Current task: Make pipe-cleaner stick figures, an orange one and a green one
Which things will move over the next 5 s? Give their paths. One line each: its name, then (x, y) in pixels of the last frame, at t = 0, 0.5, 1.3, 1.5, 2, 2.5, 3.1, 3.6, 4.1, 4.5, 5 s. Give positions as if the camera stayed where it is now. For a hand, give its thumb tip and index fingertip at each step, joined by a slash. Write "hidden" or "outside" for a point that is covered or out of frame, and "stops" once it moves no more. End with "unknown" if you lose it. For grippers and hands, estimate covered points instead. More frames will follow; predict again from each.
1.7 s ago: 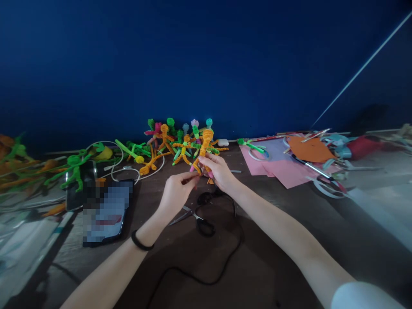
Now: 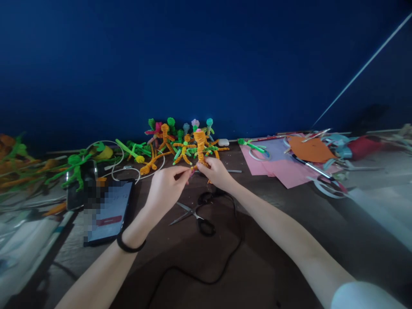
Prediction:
left hand: (190, 172)/(191, 181) (195, 180)/(200, 179) (188, 170)/(189, 179) (193, 174)/(197, 177) (192, 175)/(193, 176) (185, 169)/(185, 170) (189, 171)/(192, 168) (184, 170)/(186, 163) (187, 172)/(192, 169) (194, 175)/(193, 173) (194, 175)/(193, 172)

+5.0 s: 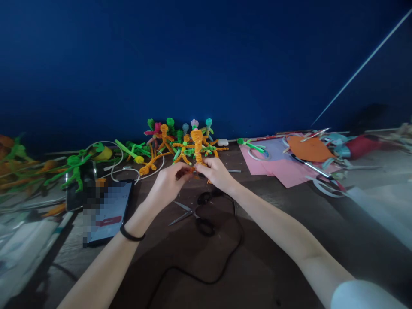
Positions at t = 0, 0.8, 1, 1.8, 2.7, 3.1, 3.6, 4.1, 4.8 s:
left hand: (193, 175)/(193, 172) (194, 174)/(192, 180) (192, 174)/(192, 176) (187, 177)/(185, 182) (194, 172)/(192, 167) (192, 171)/(189, 169) (188, 168)/(185, 170) (195, 175)/(189, 173) (189, 174)/(190, 176)

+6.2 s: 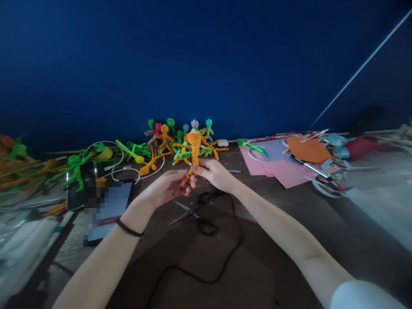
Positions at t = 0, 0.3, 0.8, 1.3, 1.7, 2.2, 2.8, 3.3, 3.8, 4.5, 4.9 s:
orange pipe-cleaner stick figure: (195, 154) (194, 153) (195, 153) (195, 158) (189, 162) (194, 169) (197, 174) (199, 168) (194, 174) stops
left hand: (190, 173)/(193, 182) (192, 177)/(192, 182) (192, 172)/(190, 179) (189, 175)/(189, 181) (191, 176)/(191, 180) (195, 182)/(195, 187) (194, 185)/(193, 194) (195, 182)/(194, 191) (195, 185)/(199, 190) (195, 182)/(198, 190) (197, 184)/(194, 193)
right hand: (191, 168)/(194, 178) (191, 168)/(197, 178) (191, 165)/(197, 176) (190, 169)/(194, 178) (188, 175)/(189, 171) (193, 169)/(195, 172) (190, 173)/(196, 173) (189, 165)/(198, 169) (196, 163)/(199, 165) (194, 165)/(195, 165) (189, 176)/(193, 177)

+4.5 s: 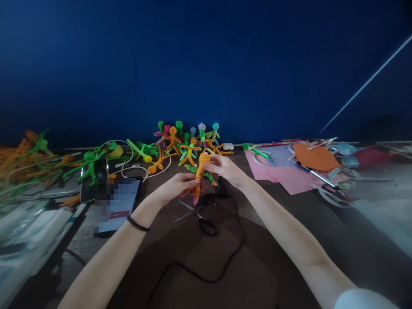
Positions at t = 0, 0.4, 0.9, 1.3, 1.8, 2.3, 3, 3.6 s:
orange pipe-cleaner stick figure: (200, 172) (200, 174) (193, 166) (188, 163) (189, 161) (188, 163) stops
left hand: (202, 181)/(204, 189) (203, 184)/(200, 192) (198, 176)/(196, 183) (193, 172)/(194, 174) (192, 169)/(192, 175) (194, 172)/(193, 175) (192, 172)/(192, 175) (189, 172)/(187, 177)
right hand: (202, 166)/(202, 166) (197, 175)/(199, 177) (200, 170)/(202, 169) (197, 178)/(201, 177) (197, 178)/(194, 176) (196, 177)/(193, 172) (196, 180)/(198, 185) (199, 182)/(192, 181)

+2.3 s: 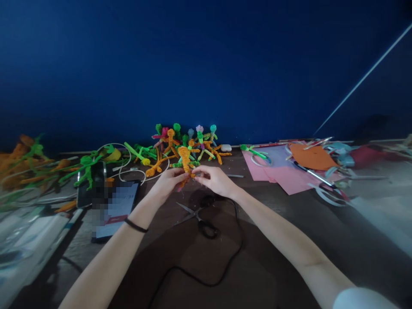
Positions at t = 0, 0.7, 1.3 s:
right hand: (195, 180)/(191, 175) (194, 183)/(196, 187) (198, 184)/(190, 184)

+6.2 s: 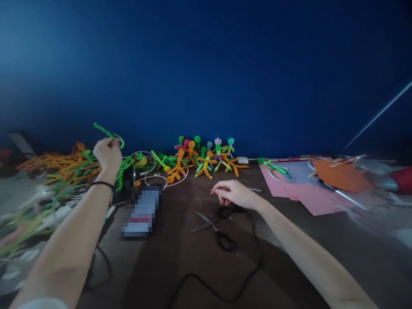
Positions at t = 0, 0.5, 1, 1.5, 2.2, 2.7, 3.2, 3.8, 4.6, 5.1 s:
long green pipe cleaners: hidden (183, 148) (213, 185) (227, 199) (185, 182) (193, 168) (193, 172) (193, 173) (187, 172) (198, 181)
right hand: (216, 192)/(212, 196) (216, 191)/(213, 194) (222, 176)/(216, 176) (219, 187)/(219, 179) (222, 182)/(221, 183) (226, 181)/(225, 182) (223, 186)/(222, 187) (223, 187)/(222, 188) (220, 187)/(219, 187) (229, 176)/(227, 175)

